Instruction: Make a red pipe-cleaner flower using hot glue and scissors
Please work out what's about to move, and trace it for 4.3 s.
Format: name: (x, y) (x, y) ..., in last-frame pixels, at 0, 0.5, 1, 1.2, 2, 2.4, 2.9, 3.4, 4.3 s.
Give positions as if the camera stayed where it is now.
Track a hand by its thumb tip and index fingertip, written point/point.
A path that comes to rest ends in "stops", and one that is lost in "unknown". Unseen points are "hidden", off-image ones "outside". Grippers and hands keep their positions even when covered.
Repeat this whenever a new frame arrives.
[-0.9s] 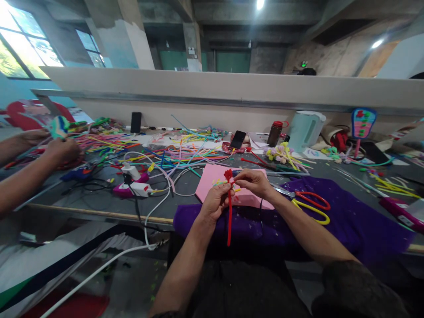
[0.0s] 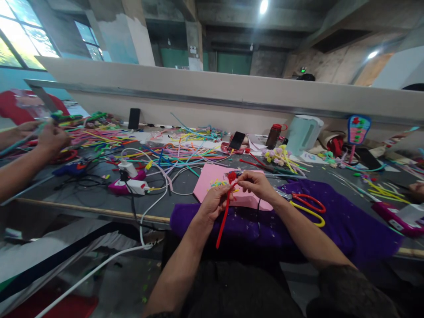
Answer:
left hand: (231, 186)/(234, 191) (232, 189)/(236, 194) (233, 190)/(236, 198) (234, 192)/(236, 200) (235, 194)/(237, 202) (234, 193)/(236, 201) (234, 192)/(237, 200) (226, 183)/(231, 186) (224, 184)/(225, 183)
right hand: (240, 184)/(239, 184) (246, 178)/(244, 178) (244, 182)/(240, 184) (245, 181)/(242, 182) (242, 186)/(241, 188) (242, 185)/(242, 186) (241, 185)/(241, 187) (250, 171)/(246, 173) (228, 190)/(231, 196)

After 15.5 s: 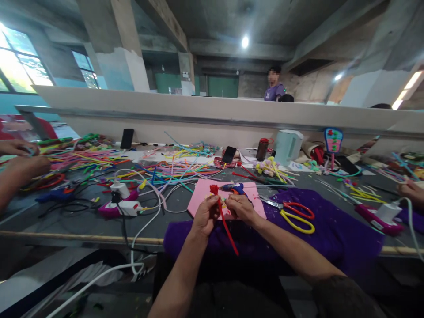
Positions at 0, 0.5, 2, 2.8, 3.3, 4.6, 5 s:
red pipe-cleaner flower: (221, 208) (217, 211) (204, 218) (204, 218) (204, 217) (219, 213) (220, 214)
left hand: (219, 198)/(219, 200) (214, 198)/(215, 199) (201, 206)/(202, 207) (202, 206)/(201, 207) (203, 206)/(202, 207) (218, 200)/(219, 203) (219, 201)/(218, 204)
right hand: (226, 201)/(232, 211) (235, 194)/(233, 195) (214, 215)/(213, 214) (225, 196)/(220, 192) (227, 192)/(223, 189) (222, 199)/(220, 198) (222, 201)/(222, 201)

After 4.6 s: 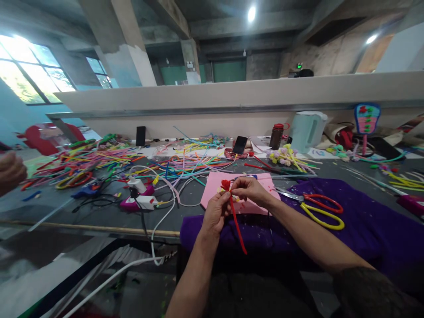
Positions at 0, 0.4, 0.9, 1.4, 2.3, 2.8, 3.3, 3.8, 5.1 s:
left hand: (231, 193)/(231, 196) (231, 194)/(231, 197) (232, 195)/(232, 197) (231, 195)/(232, 199) (233, 196)/(232, 199) (230, 195)/(230, 198) (232, 196)/(233, 200) (231, 196)/(230, 199) (224, 199)/(224, 200)
right hand: (234, 192)/(233, 191) (234, 194)/(235, 194) (236, 193)/(235, 193) (235, 198)/(233, 197) (235, 198)/(234, 198) (236, 191)/(236, 194) (236, 196)/(234, 197) (262, 172)/(260, 172) (259, 183)/(263, 187)

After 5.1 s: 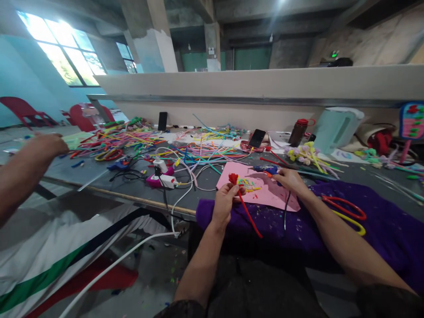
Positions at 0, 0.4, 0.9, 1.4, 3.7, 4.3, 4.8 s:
red pipe-cleaner flower: (241, 199) (242, 200) (241, 191) (249, 183) (255, 191) (255, 195) (247, 195)
blue hot glue gun: (268, 170) (273, 168) (283, 153) (280, 153) (290, 151) (283, 160) (270, 163)
left hand: (239, 186)/(238, 188) (241, 186)/(240, 187) (241, 182)/(239, 180) (250, 177)/(246, 177) (257, 183)/(255, 184) (252, 181)/(254, 183) (243, 182)/(246, 184)
right hand: (274, 176)/(278, 181) (277, 173)/(280, 178) (285, 162)/(283, 165) (276, 168)/(277, 163) (282, 168)/(280, 160) (280, 168)/(275, 168) (275, 176)/(269, 178)

